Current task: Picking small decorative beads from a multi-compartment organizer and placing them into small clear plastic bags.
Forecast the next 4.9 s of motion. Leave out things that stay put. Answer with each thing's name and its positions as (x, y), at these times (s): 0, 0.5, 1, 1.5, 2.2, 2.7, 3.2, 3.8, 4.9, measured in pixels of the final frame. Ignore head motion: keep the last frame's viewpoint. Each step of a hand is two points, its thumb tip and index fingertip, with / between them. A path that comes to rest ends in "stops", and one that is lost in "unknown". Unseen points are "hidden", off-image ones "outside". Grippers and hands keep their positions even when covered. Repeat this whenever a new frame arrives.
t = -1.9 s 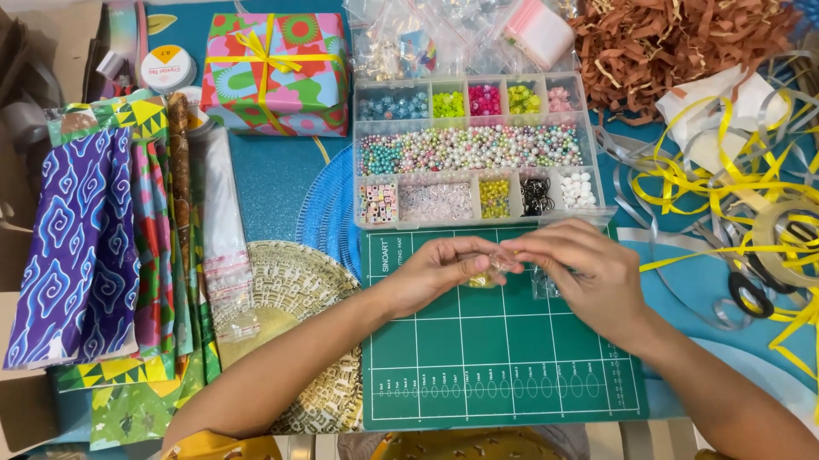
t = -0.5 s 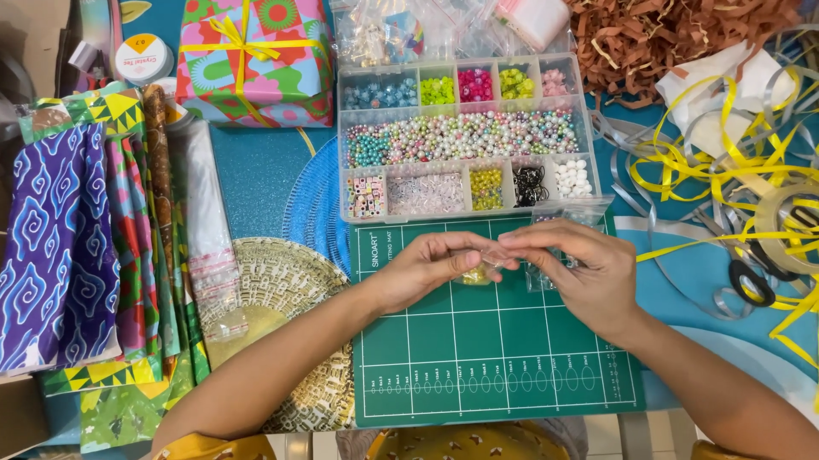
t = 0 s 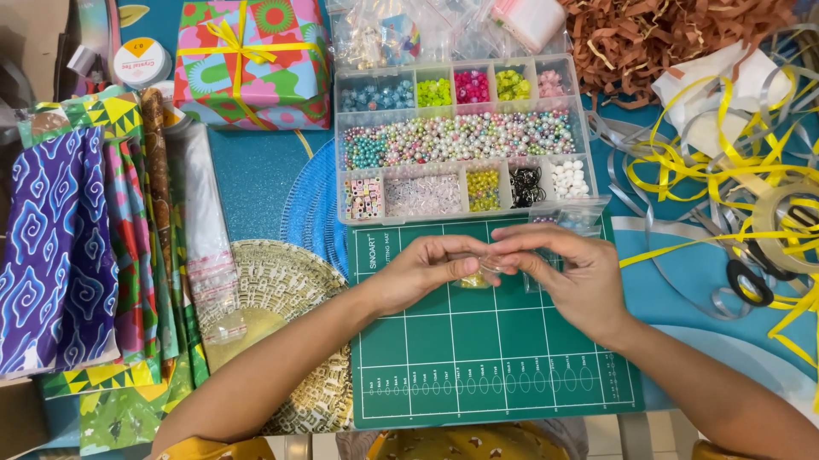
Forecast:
left hand: (482, 265)/(503, 251) (483, 263)/(502, 251) (483, 264)/(503, 248) (484, 265)/(505, 252) (480, 262)/(503, 250) (476, 257)/(499, 248) (477, 270)/(506, 266) (478, 264)/(507, 262) (473, 251)/(504, 245)
right hand: (504, 258)/(497, 249) (505, 257)/(489, 242) (504, 255)/(481, 239) (503, 255)/(477, 225) (504, 261)/(476, 227) (490, 279)/(483, 260) (525, 199)/(513, 185) (472, 205)/(479, 181) (511, 235)/(505, 225)

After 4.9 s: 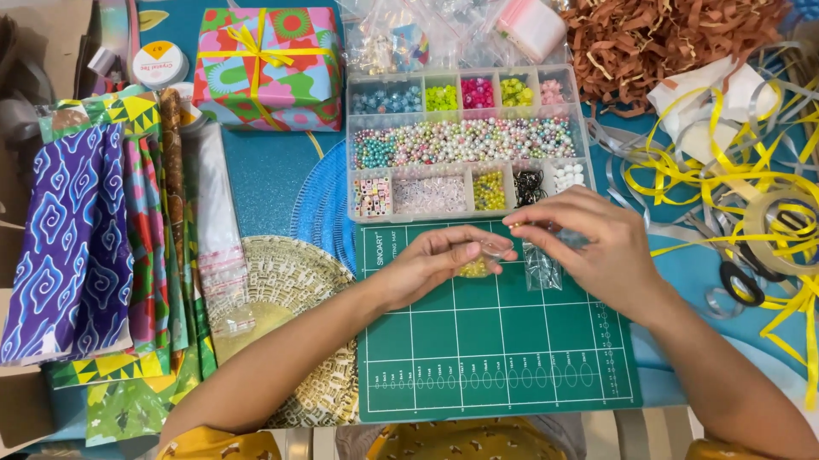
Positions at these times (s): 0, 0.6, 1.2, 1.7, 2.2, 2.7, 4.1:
right hand: (517, 230)/(512, 221) (515, 236)/(503, 227) (521, 239)/(501, 234) (517, 242)/(503, 239) (512, 237)/(497, 225) (509, 238)/(493, 225) (524, 191)/(505, 182)

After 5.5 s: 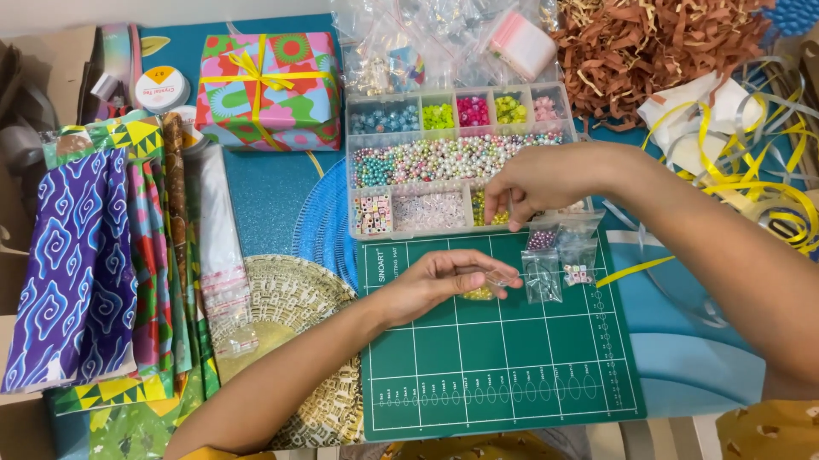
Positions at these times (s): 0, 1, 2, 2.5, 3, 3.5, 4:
pinch of yellow beads: (495, 215) (492, 219) hidden hidden hidden (511, 260) (514, 255)
left hand: (486, 276)/(515, 270) (483, 268)/(512, 260) (483, 265)/(507, 255) (486, 266)/(508, 258) (489, 269)/(513, 261) (487, 272)/(508, 259) (488, 272)/(505, 260)
right hand: (510, 234)/(495, 219) (499, 216)/(494, 212) (523, 260)/(508, 250) (518, 261)/(508, 251) (521, 255)/(514, 251) (515, 263)/(509, 249) (513, 260)/(505, 243)

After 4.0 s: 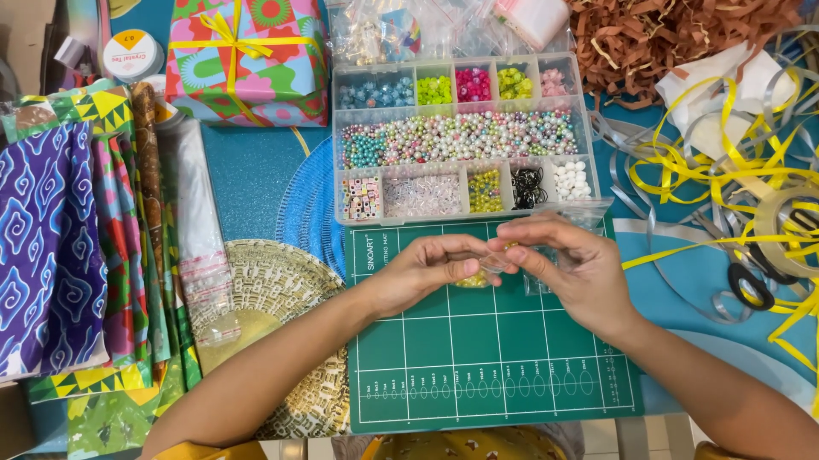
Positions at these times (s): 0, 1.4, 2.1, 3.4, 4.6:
small clear plastic bag of yellow beads: (475, 272) (475, 272) (474, 273) (478, 289) (471, 288)
left hand: (480, 265)/(500, 252) (479, 264)/(503, 248) (481, 261)/(503, 253) (486, 288)/(515, 275) (476, 274)/(510, 267)
right hand: (508, 253)/(500, 235) (507, 260)/(496, 225) (507, 258)/(489, 227) (513, 205)/(494, 202) (491, 223)/(487, 205)

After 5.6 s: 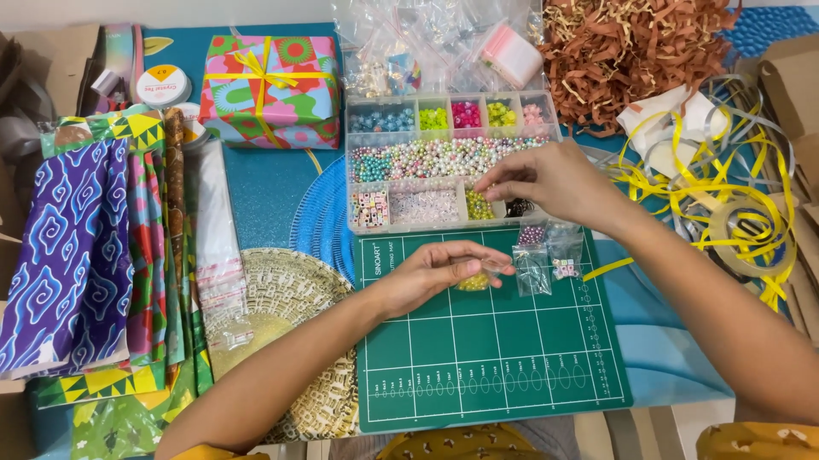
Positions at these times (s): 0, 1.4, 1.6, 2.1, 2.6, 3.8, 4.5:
pinch of yellow beads: (481, 193) (498, 255) (499, 255) (503, 250) (507, 247) (504, 248) hidden
right hand: (483, 198)/(480, 188) (504, 254)/(496, 239) (505, 252)/(497, 237) (507, 251)/(495, 234) (505, 252)/(494, 234) (508, 250)/(488, 233) (507, 256)/(480, 241)

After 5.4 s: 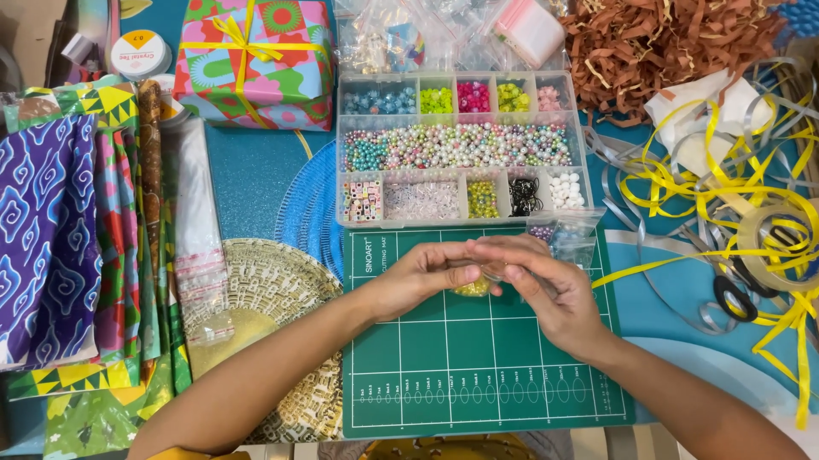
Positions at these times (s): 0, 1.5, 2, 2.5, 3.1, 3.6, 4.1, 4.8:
right hand: (506, 267)/(478, 246) (476, 202)/(480, 205) (490, 216)/(492, 215) (478, 209)/(482, 215) (502, 227)/(491, 215) (486, 225)/(488, 215) (498, 223)/(489, 216) (520, 260)/(500, 254)

